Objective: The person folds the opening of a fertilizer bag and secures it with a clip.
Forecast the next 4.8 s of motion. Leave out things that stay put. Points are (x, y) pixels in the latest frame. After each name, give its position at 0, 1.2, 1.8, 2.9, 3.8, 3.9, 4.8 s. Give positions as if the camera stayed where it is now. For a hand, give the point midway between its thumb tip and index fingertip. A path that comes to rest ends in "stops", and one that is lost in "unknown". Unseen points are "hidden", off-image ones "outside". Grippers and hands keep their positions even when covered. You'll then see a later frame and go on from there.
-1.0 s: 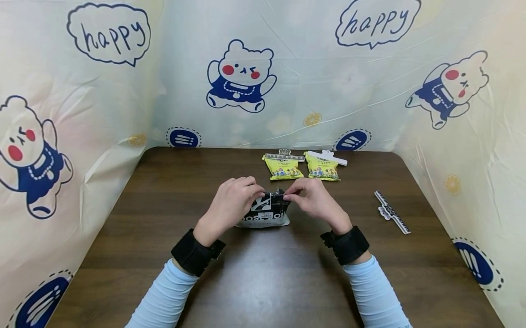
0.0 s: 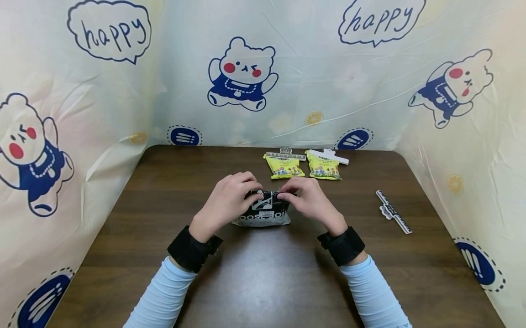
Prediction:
left hand: (254, 196) (238, 195) (231, 193) (236, 193) (250, 194) stops

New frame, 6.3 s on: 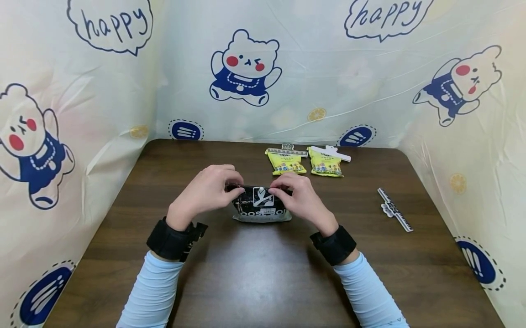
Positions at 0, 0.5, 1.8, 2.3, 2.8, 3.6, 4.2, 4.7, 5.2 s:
long white bag clip: (394, 210) (394, 210) (394, 210) (394, 210) (394, 210) (394, 210) (391, 209) (389, 208) (358, 198)
left hand: (236, 191) (251, 192) (235, 191) (237, 190) (252, 188) stops

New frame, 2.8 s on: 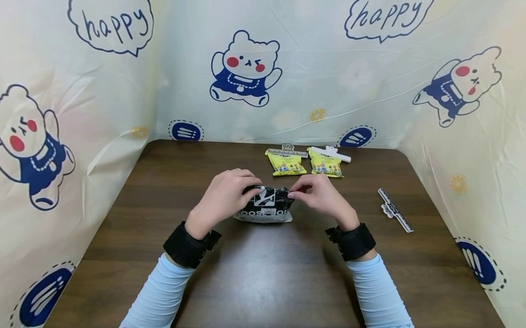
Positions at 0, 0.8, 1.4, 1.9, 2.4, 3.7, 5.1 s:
long white bag clip: (395, 210) (395, 210) (392, 209) (389, 209) (358, 199) (333, 201) (325, 191)

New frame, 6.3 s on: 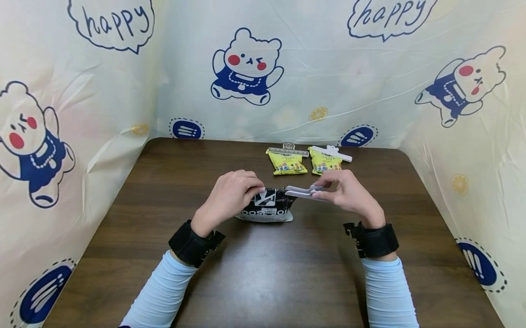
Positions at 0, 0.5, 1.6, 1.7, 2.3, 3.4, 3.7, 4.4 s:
long white bag clip: (311, 194) (308, 194) (307, 193) (306, 193) (299, 191) (292, 191) stops
right hand: (306, 195) (303, 194) (302, 193) (301, 193) (292, 189) (285, 189) (284, 189) (288, 192)

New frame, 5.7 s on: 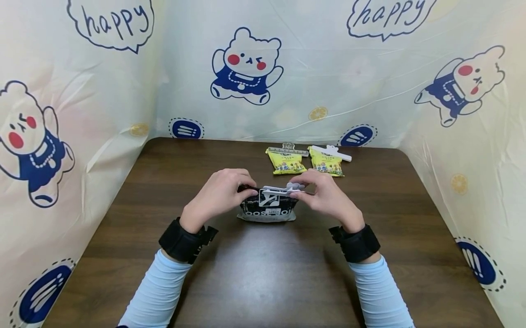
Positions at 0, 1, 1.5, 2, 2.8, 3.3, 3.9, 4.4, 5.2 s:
right hand: (284, 191) (285, 192) (281, 192) (281, 192) (281, 194) (278, 192) (278, 192) (276, 193) (294, 198)

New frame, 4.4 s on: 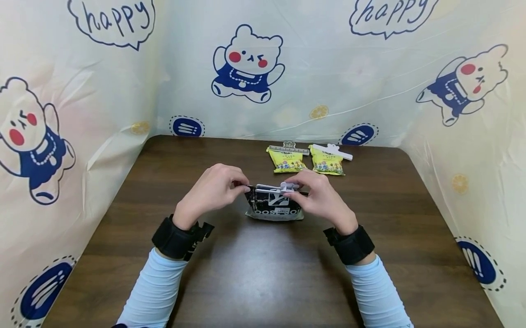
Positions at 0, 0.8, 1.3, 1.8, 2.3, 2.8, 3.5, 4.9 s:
black and white fertilizer bag: (274, 203) (275, 202) (276, 199) (275, 195) (274, 205) (270, 208) (269, 208) (250, 192)
long white bag clip: (284, 190) (284, 189) (284, 184) (282, 178) (279, 182) (275, 188) (274, 188) (253, 174)
left hand: (241, 189) (242, 187) (245, 175) (276, 214) (276, 226) (275, 224) (273, 221) (251, 226)
right hand: (277, 191) (295, 197) (296, 192) (293, 185) (288, 189) (282, 193) (284, 197) (266, 211)

